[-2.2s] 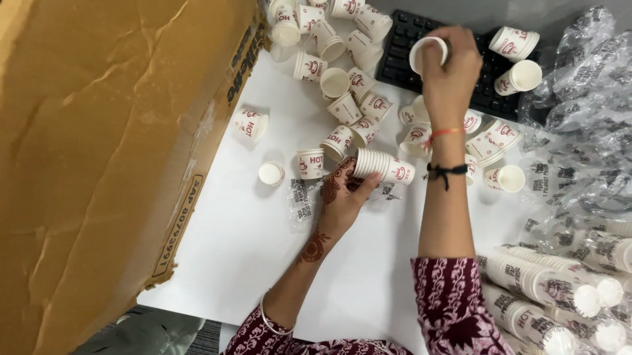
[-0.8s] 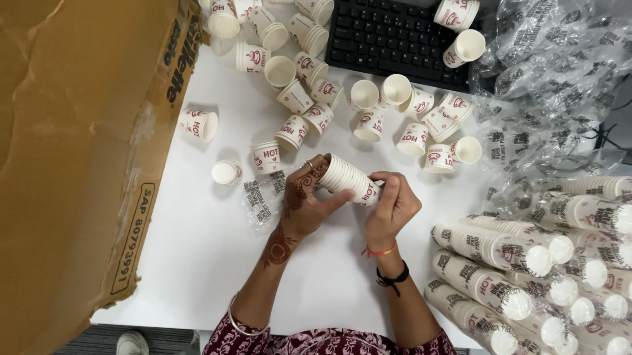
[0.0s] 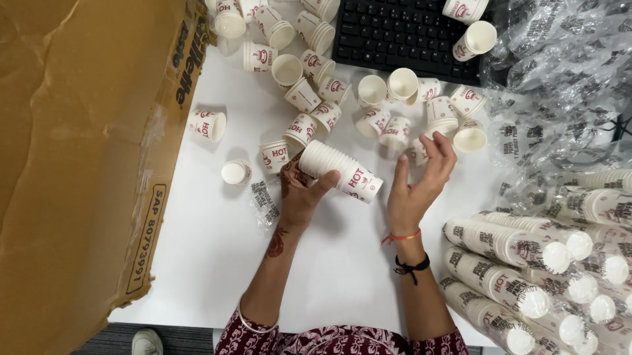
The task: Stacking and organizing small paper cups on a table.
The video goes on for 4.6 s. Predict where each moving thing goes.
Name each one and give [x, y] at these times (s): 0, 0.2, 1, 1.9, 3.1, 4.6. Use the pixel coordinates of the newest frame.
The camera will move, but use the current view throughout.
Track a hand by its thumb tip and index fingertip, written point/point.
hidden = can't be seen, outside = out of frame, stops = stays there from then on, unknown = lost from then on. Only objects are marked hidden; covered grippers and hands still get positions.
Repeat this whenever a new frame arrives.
tall stack of paper cups: [341, 172] [340, 171] [290, 223] [315, 164] [339, 183] [302, 166]
white paper cup with red print: [300, 130] [300, 130] [300, 130] [375, 186] hidden hidden
short stack of paper cups: [275, 156] [275, 156] [275, 156] [275, 156] [250, 163] hidden
white paper cup with red print: [395, 132] [377, 134] stops
white paper cup with red print: [419, 152] [399, 156] stops
left hand: [336, 173]/[326, 155] [336, 173]/[326, 154] [271, 181]/[312, 172] [314, 175]/[307, 154] [345, 199]/[300, 155] [277, 141]/[289, 156]
right hand: [403, 155]/[421, 136] [427, 157]/[449, 141] [322, 139]/[296, 127] [355, 203]/[379, 181] [253, 176]/[248, 140] [332, 128]/[345, 100]

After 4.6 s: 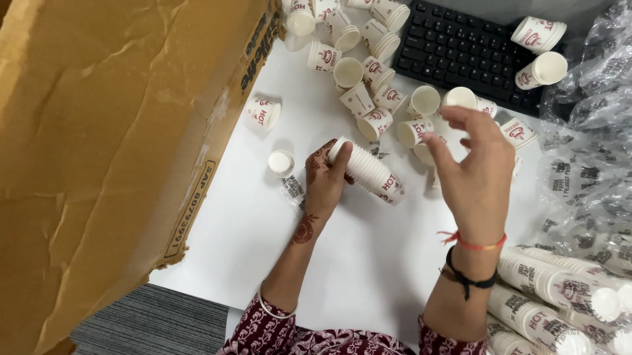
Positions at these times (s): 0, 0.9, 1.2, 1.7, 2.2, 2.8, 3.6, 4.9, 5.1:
tall stack of paper cups: [366, 171] [365, 156] [375, 154] [413, 169] [385, 193] [387, 184] [386, 171] [382, 179] [383, 178]
short stack of paper cups: [380, 38] [472, 76] [454, 164] [451, 179] hidden hidden hidden hidden hidden
white paper cup with red print: [424, 102] [424, 102] [424, 102] [424, 102] [424, 102] [424, 102] [442, 227] [426, 213] [425, 201]
white paper cup with red print: [458, 101] [458, 101] [458, 101] [458, 101] [458, 101] [471, 108] [459, 199] [425, 243] [427, 238]
left hand: [349, 143]/[354, 159] [335, 140]/[348, 148] [341, 143]/[358, 149] [368, 157]/[385, 163] [349, 147]/[364, 162] [344, 143]/[359, 157] [339, 141]/[355, 152] stops
right hand: [416, 139]/[435, 115] [460, 90]/[518, 55] [456, 174]/[498, 156] [461, 190]/[471, 185] [500, 229]/[510, 204] [454, 134]/[486, 93] [486, 216]/[468, 197] [454, 221]/[426, 209] [450, 231]/[438, 205]

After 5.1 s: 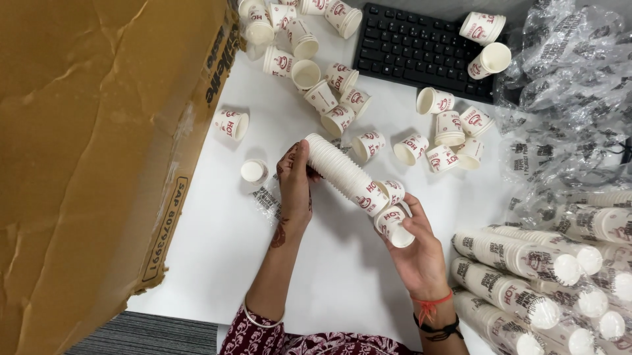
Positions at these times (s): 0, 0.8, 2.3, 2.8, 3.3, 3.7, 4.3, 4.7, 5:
tall stack of paper cups: [346, 175] [351, 168] [341, 184] [343, 197] [345, 196] [353, 201] [373, 256] [391, 258] [404, 247]
clear printed plastic sleeve: [268, 199] [268, 199] [268, 199] [268, 199] [268, 199] [268, 199] [268, 199] [319, 200] [313, 243]
white paper cup with red print: [392, 192] [387, 230] hidden hidden hidden hidden hidden hidden hidden
short stack of paper cups: [482, 28] [482, 28] [482, 28] [456, 31] [432, 33] [436, 70] stops
left hand: [301, 141]/[314, 156] [304, 142]/[322, 156] [330, 152]/[338, 128] [336, 156]/[349, 132] [341, 158]/[359, 131] [347, 161]/[360, 136] [370, 230]/[372, 199] [338, 230]/[327, 204] [305, 251]/[292, 242]
right hand: [411, 216]/[400, 194] [370, 243]/[393, 195] [455, 73]/[496, 47] [481, 28]/[483, 19] [418, 69]/[422, 33] [362, 210]/[397, 157] [362, 261]/[410, 207] [385, 268]/[417, 201] [395, 261]/[430, 201]

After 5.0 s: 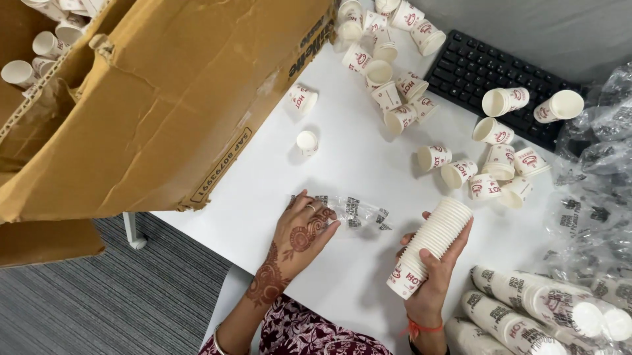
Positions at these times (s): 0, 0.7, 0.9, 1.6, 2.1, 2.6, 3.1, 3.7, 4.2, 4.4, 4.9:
tall stack of paper cups: [431, 247] [425, 247] [434, 248] [447, 254] [432, 250] [423, 240] [415, 241] [431, 243] stops
clear printed plastic sleeve: [351, 212] [341, 215] [351, 214] [390, 208] [402, 235] [384, 223] [396, 206] [393, 204] [387, 208] [385, 210] [389, 205]
left hand: [338, 223]/[328, 212] [293, 229]/[309, 214] [309, 225]/[311, 207] [370, 243]/[373, 238] [385, 250]/[369, 248] [367, 247]/[375, 249] [368, 250]/[381, 240] [364, 264]/[383, 229] [365, 262]/[371, 239] [365, 256]/[368, 234] [361, 255]/[366, 225]
right hand: [420, 253]/[467, 213] [437, 246]/[463, 216] [444, 247]/[472, 219] [464, 256]/[486, 225] [448, 250]/[468, 218] [443, 234]/[430, 206] [436, 232]/[426, 200] [449, 240]/[439, 214] stops

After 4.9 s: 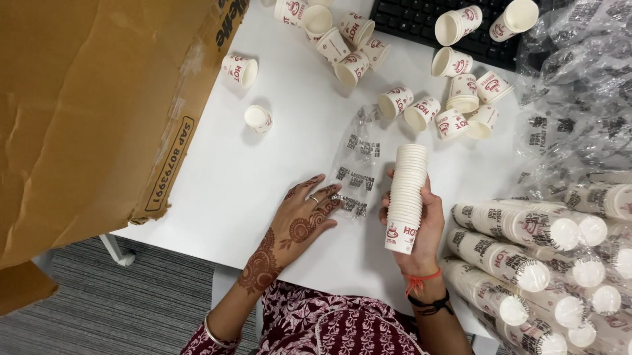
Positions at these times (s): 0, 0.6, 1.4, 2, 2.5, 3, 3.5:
tall stack of paper cups: [407, 198] [412, 195] [418, 191] [473, 216] [452, 221] [429, 210] [402, 197]
clear printed plastic sleeve: [357, 164] [359, 176] [342, 164] [340, 158] [343, 155] [327, 161] [317, 174]
left hand: [339, 221]/[338, 189] [328, 204]/[334, 196] [341, 196]/[339, 189] [362, 204]/[369, 163] [365, 204]/[376, 168] [370, 214]/[388, 173] [373, 218]/[387, 176]
right hand: [425, 189]/[409, 164] [431, 187]/[416, 161] [434, 187]/[442, 159] [457, 224]/[525, 210] [428, 228]/[497, 211] [402, 207]/[505, 214] [374, 211]/[458, 169]

